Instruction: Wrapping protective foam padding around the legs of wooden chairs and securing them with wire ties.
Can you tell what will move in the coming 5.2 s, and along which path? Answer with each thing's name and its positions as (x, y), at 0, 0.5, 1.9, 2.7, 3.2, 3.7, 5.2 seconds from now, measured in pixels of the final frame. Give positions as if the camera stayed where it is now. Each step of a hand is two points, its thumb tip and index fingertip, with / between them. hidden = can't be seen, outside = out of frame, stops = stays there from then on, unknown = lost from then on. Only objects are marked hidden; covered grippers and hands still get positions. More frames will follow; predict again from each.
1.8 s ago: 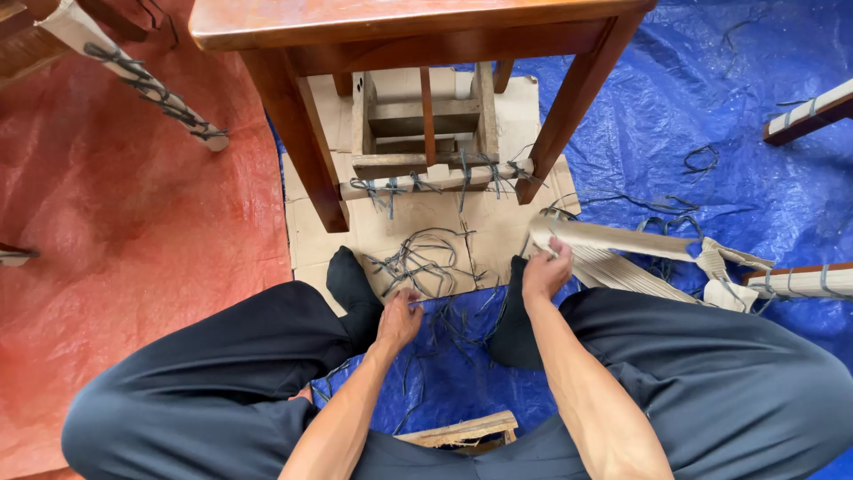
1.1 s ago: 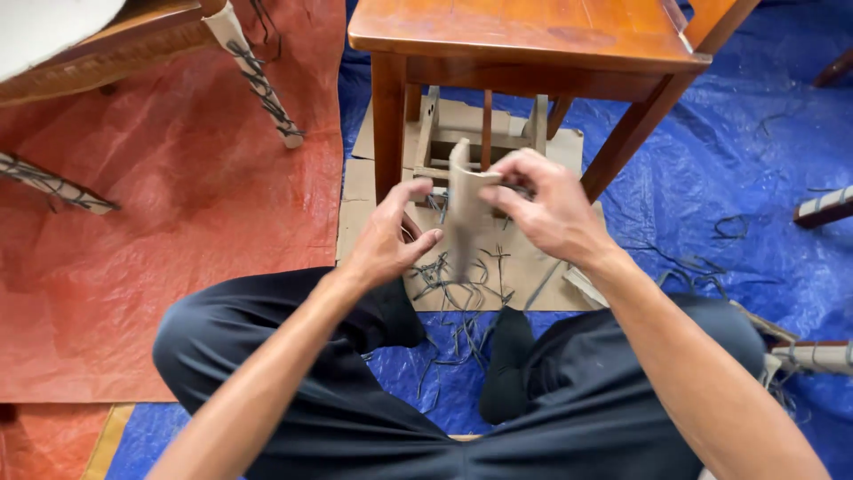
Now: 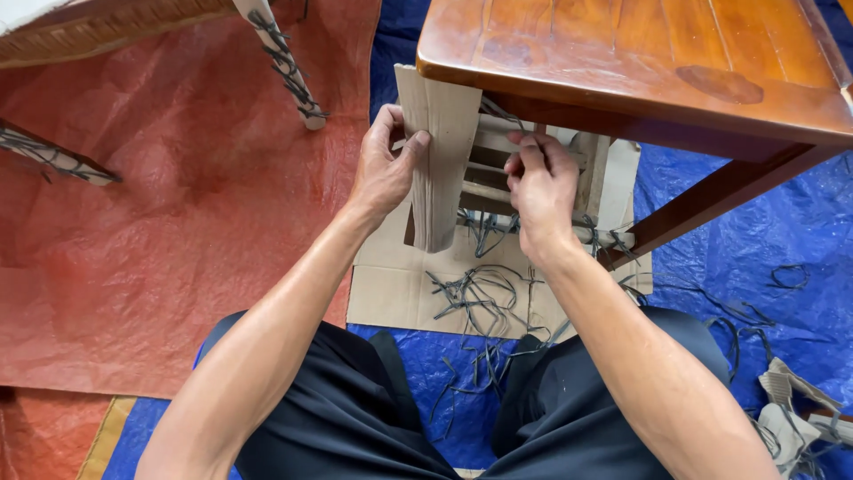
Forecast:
beige corrugated padding strip: (437, 157) (439, 168) (443, 135) (432, 167) (439, 161) (443, 150) (436, 117)
dark grey tie string: (504, 115) (514, 163) (476, 176) (415, 127) (371, 92) (414, 113) (422, 123)
left hand: (429, 134)/(420, 127) (419, 138)/(414, 130) (465, 149)/(422, 88) (426, 92)/(442, 105) (387, 98)/(396, 106) (408, 121)/(412, 123) (440, 167)/(444, 154)
right hand: (523, 143)/(511, 141) (531, 176)/(532, 168) (468, 138)/(464, 129) (440, 130)/(457, 99) (431, 130)/(464, 105) (452, 128)/(478, 140) (436, 135)/(432, 118)

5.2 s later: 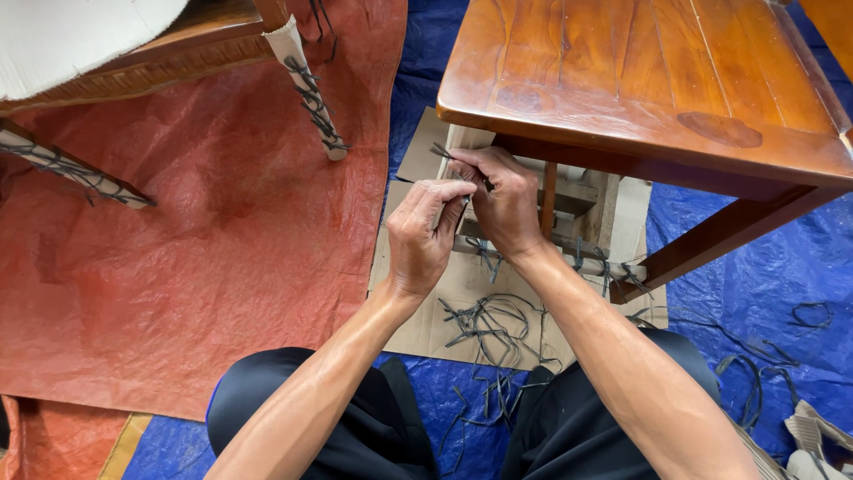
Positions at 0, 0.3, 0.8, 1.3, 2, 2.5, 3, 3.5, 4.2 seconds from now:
beige corrugated padding strip: (460, 149) (460, 142) (444, 212) (446, 204) (440, 223) (440, 229) (435, 228) (448, 213) (456, 215)
dark grey tie string: (446, 155) (453, 164) (463, 179) (470, 174) (463, 155) (451, 153) (453, 159) (448, 171) (449, 172)
left hand: (462, 196)/(468, 185) (458, 177)/(460, 165) (447, 171)/(448, 151) (460, 143)/(467, 162) (432, 135)/(435, 148) (441, 159)/(444, 137) (421, 149)/(416, 155) (428, 151)/(429, 157) (423, 151)/(422, 158)
right hand: (458, 166)/(456, 150) (460, 181)/(444, 159) (470, 178)/(453, 157) (471, 171)/(468, 157) (477, 176)/(486, 170) (477, 166)/(477, 156) (480, 169)/(488, 164) (484, 185)/(489, 183) (470, 196)/(483, 194)

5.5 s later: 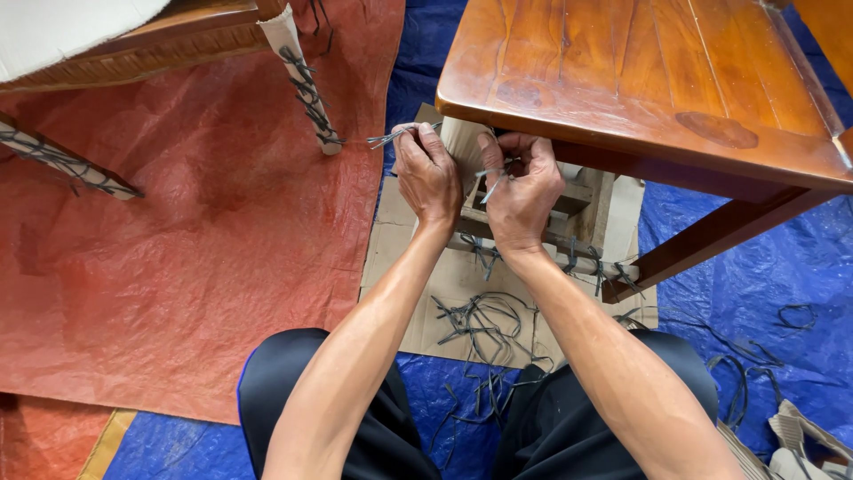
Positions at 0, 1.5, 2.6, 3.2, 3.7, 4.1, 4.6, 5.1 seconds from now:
beige corrugated padding strip: (465, 167) (456, 138) (442, 202) (445, 203) (449, 193) (436, 206) (433, 208) (438, 203)
dark grey tie string: (416, 129) (435, 187) (413, 158) (437, 170) (441, 166) (437, 165) (448, 156) (465, 165)
left hand: (426, 124)/(423, 132) (446, 166)/(441, 164) (446, 152)/(446, 148) (441, 167)/(432, 170) (450, 180)/(445, 177) (417, 152)/(431, 135) (442, 153)/(434, 147) (451, 143)/(459, 157)
right hand: (484, 137)/(501, 146) (441, 154)/(441, 155) (454, 160)/(455, 144) (452, 159)/(452, 148) (457, 170)/(438, 142) (451, 161)/(445, 152) (455, 165)/(448, 149) (458, 159)/(465, 153)

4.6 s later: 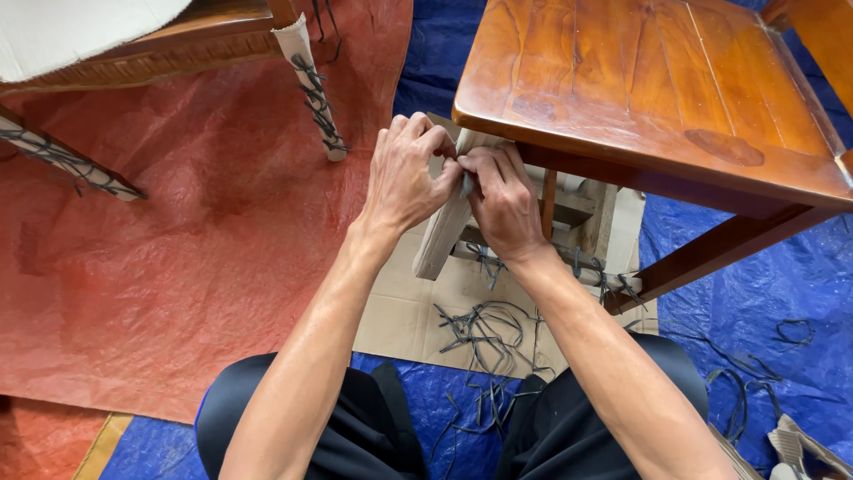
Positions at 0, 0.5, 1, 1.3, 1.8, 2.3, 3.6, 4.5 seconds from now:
dark grey tie string: (462, 167) (478, 175) (470, 163) (466, 158) (465, 153) (463, 153) (466, 161) (478, 163)
left hand: (456, 163)/(449, 157) (466, 154)/(472, 167) (461, 155)/(467, 155) (450, 151)/(455, 151) (449, 151)/(441, 151) (461, 154)/(465, 163) (452, 142)/(453, 149) (454, 150)/(455, 144)
right hand: (469, 175)/(464, 160) (472, 170)/(480, 165) (469, 172)/(477, 166) (468, 169)/(477, 166) (466, 168)/(479, 167) (467, 174)/(476, 169) (463, 170)/(475, 167) (480, 165)/(496, 168)

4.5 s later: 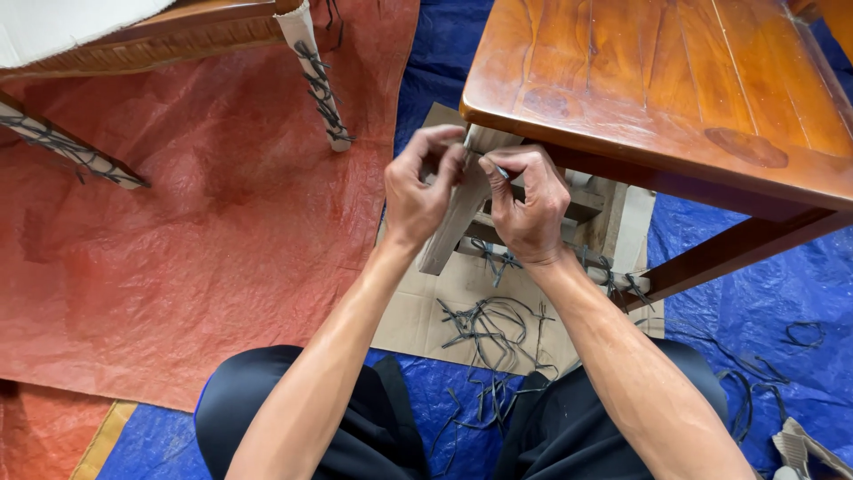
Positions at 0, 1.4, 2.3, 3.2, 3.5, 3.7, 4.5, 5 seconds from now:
dark grey tie string: (480, 156) (458, 168) (463, 167) (458, 160) (447, 171) (444, 169) (475, 162) (476, 164)
left hand: (455, 143)/(457, 136) (448, 160)/(442, 156) (457, 155)/(450, 154) (455, 160)/(455, 155) (438, 141)/(447, 134) (458, 156)/(465, 139) (468, 153)/(465, 144) (477, 140)/(466, 146)
right hand: (482, 159)/(498, 163) (467, 160)/(464, 149) (460, 166)/(457, 148) (468, 156)/(465, 152) (465, 160)/(465, 152) (463, 161)/(463, 152) (478, 156)/(476, 142) (481, 154)/(488, 156)

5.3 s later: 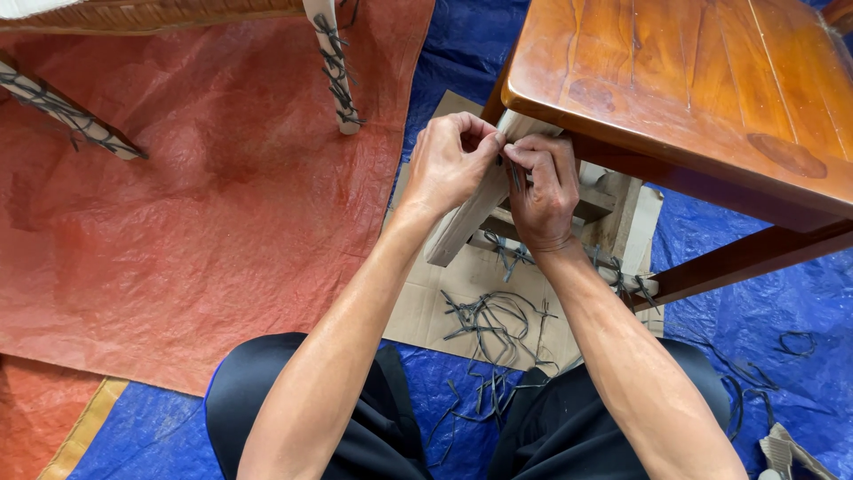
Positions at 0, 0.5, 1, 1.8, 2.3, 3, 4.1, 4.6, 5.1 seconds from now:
dark grey tie string: hidden hidden hidden hidden hidden (477, 314) (487, 262) (560, 154) hidden
left hand: (500, 135)/(491, 139) (499, 138)/(489, 134) (507, 152)/(486, 158) (490, 123)/(487, 137) (466, 120)/(462, 131) (413, 217)/(407, 209) (433, 163)/(426, 157) (486, 117)/(497, 104) (498, 146)/(520, 131)
right hand: (506, 153)/(513, 152) (506, 153)/(516, 156) (515, 159)/(518, 159) (509, 163)/(517, 159) (523, 202)/(537, 192) (459, 357)/(460, 348) (486, 269)/(483, 275) (557, 151)/(549, 149) (539, 159)/(549, 142)

